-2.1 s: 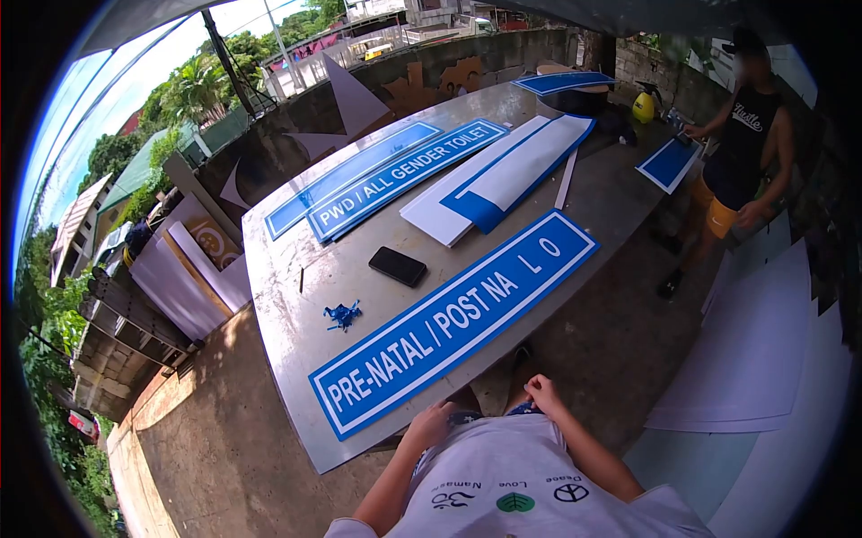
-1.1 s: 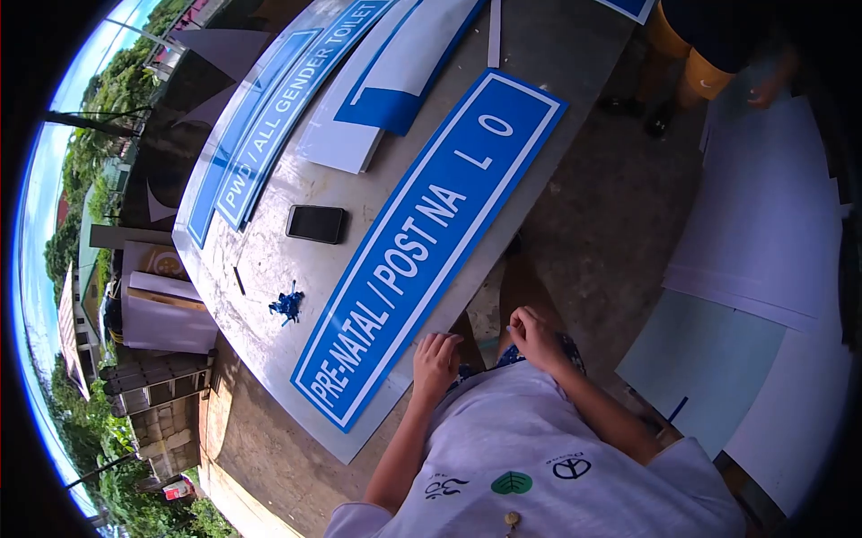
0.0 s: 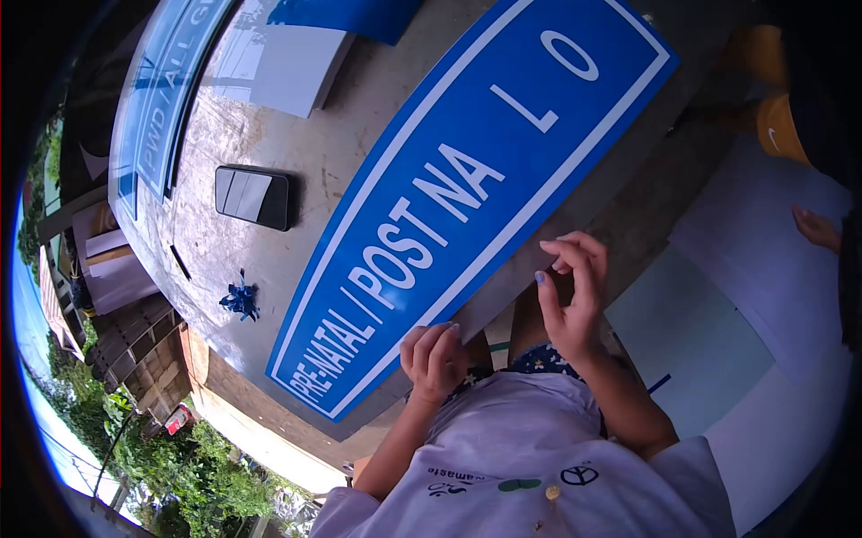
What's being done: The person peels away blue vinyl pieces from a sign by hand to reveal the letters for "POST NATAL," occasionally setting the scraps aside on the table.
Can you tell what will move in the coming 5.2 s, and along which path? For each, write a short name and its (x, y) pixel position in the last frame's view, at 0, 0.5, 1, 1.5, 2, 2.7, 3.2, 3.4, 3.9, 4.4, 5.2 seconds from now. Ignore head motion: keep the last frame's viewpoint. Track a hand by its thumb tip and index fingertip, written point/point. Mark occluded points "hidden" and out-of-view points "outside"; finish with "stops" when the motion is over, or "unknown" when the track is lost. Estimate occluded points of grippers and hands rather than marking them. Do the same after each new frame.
left hand: (457, 337)/(453, 325) (454, 320)/(444, 311) (452, 323)/(448, 316) (452, 322)/(450, 313) (451, 323)/(449, 313) (453, 320)/(450, 309) (451, 318)/(447, 307) (450, 318)/(446, 305) (450, 317)/(440, 302) (448, 316)/(437, 299) unknown
right hand: (546, 271)/(549, 244) (478, 118)/(470, 110) (479, 120)/(465, 111) (474, 119)/(464, 112) (475, 116)/(465, 107) (473, 120)/(462, 113) (473, 118)/(466, 111) (470, 118)/(464, 113) (466, 123)/(466, 117) (465, 112)/(468, 111) (460, 121)/(461, 117)

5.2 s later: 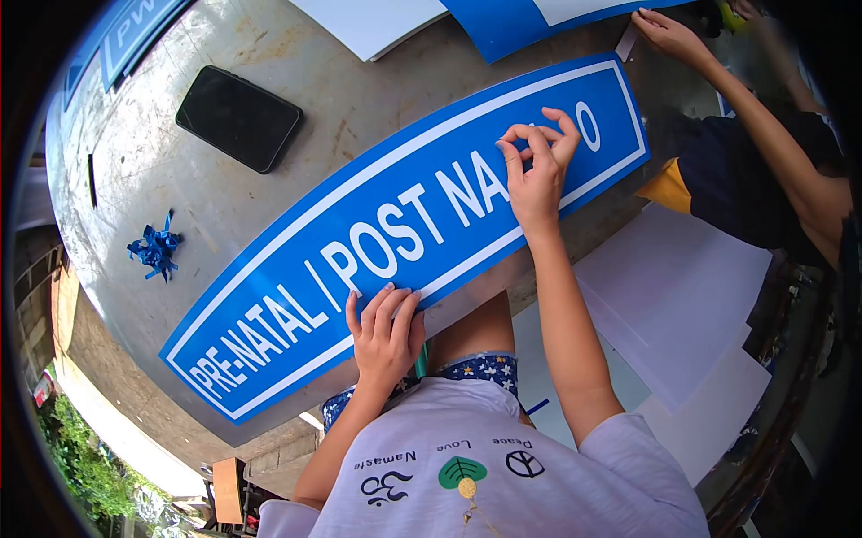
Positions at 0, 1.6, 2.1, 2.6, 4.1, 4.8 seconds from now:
blue vinyl letter T cutout: hidden (507, 148) (509, 155) (528, 168) (521, 417) (423, 521)
right hand: (500, 139)/(506, 137) (504, 141)/(506, 142) (511, 146)/(510, 146) (538, 153)/(530, 152) (561, 440)/(540, 400) outside/(448, 520)

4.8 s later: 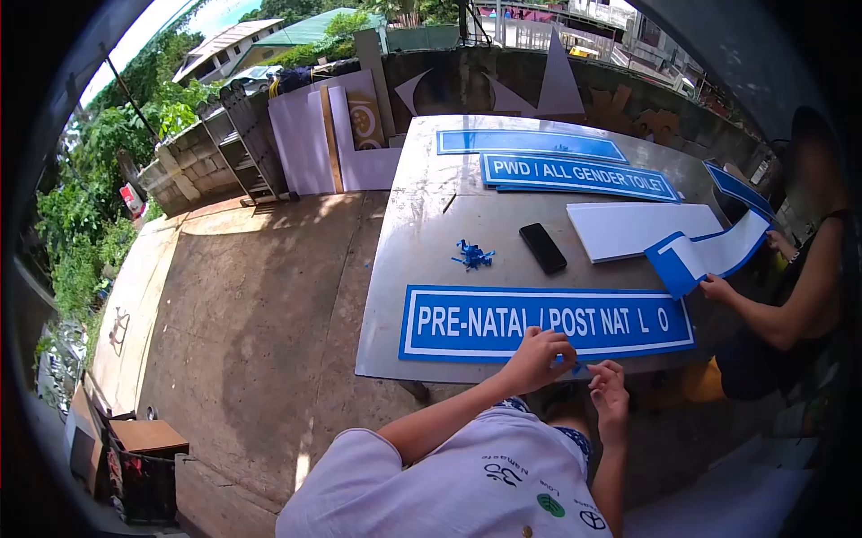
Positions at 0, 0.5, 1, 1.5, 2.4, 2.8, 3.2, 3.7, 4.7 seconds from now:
blue vinyl letter T cutout: (576, 366) (498, 286) (469, 251) hidden hidden hidden hidden hidden hidden
left hand: (569, 366)/(570, 364) (498, 288)/(491, 288) (479, 258)/(465, 253) (478, 262)/(464, 243) (548, 370)/(557, 353) (566, 383)/(580, 367) (575, 374)/(593, 352) (572, 371)/(587, 350) (579, 373)/(583, 361)
right hand: (592, 390)/(590, 369) (617, 405)/(625, 385) (611, 408)/(618, 392) (608, 409)/(613, 393) (573, 484)/(574, 485) (552, 501)/(550, 504) (568, 478)/(565, 477) (603, 448)/(602, 450) (634, 313)/(634, 307)

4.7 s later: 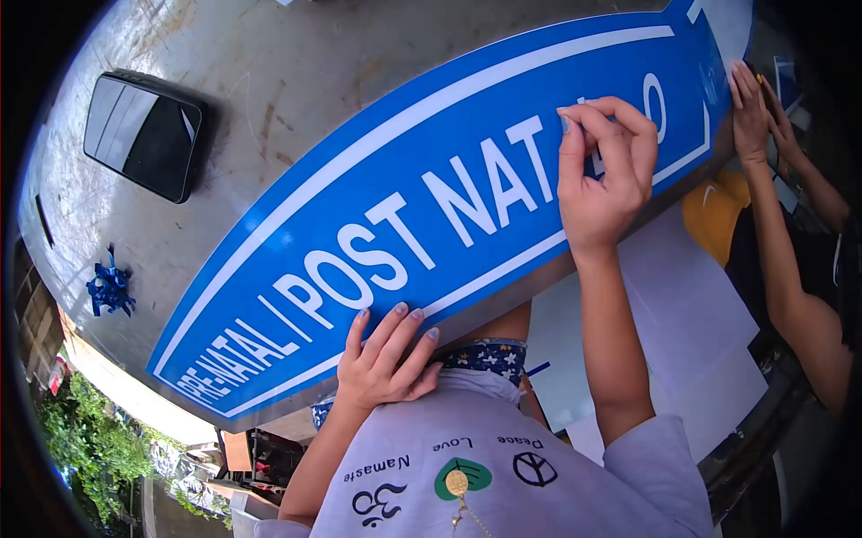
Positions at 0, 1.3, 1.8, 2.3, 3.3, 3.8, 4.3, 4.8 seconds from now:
right hand: (570, 121)/(568, 108) (570, 111)/(565, 95) (576, 114)/(572, 107) (568, 110)/(564, 102) (571, 113)/(561, 105) (577, 109)/(572, 100) (564, 98)/(555, 91) (581, 108)/(574, 101)

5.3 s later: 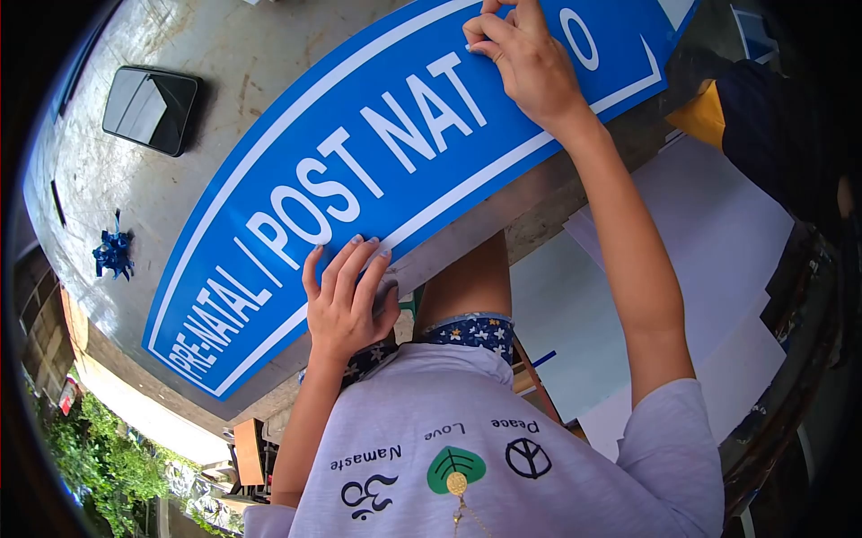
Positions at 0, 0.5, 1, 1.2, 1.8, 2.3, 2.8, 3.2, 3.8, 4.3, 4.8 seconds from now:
blue vinyl letter A cutout: (474, 54) (489, 68) (503, 89) (511, 100) (514, 94) (511, 89) (498, 95) (502, 97) (503, 102) (517, 86) (515, 82)
left hand: (384, 286)/(383, 251) (384, 286)/(381, 251) (370, 275)/(392, 245) (371, 275)/(393, 246) (371, 274)/(396, 247) (373, 276)/(395, 245) (373, 277)/(396, 247) (374, 278)/(397, 245) (374, 277)/(396, 246) (366, 268)/(375, 235) (498, 87)/(496, 65)
right hand: (475, 41)/(481, 38) (495, 60)/(500, 57) (518, 91)/(515, 90) (525, 107)/(524, 106) (532, 80)/(528, 80) (512, 94)/(502, 70) (510, 88)/(505, 87) (515, 88)/(510, 86) (520, 87)/(513, 85) (557, 61)/(532, 33) (561, 122)/(562, 106)

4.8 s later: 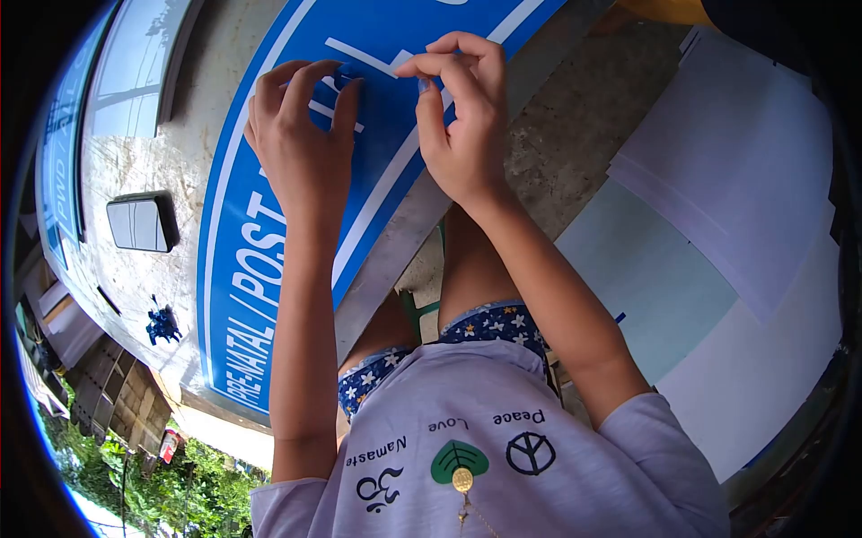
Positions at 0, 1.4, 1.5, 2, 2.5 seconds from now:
blue vinyl letter A cutout: (345, 77) (339, 85) (338, 85) (344, 89) (336, 92)
left hand: (349, 86)/(332, 70) (330, 99)/(334, 77) (328, 101)/(333, 76) (329, 104)/(337, 77) (325, 111)/(329, 80)
right hand: (431, 80)/(409, 67) (380, 88)/(383, 83) (379, 89)/(382, 85) (378, 97)/(374, 93) (392, 86)/(388, 67)

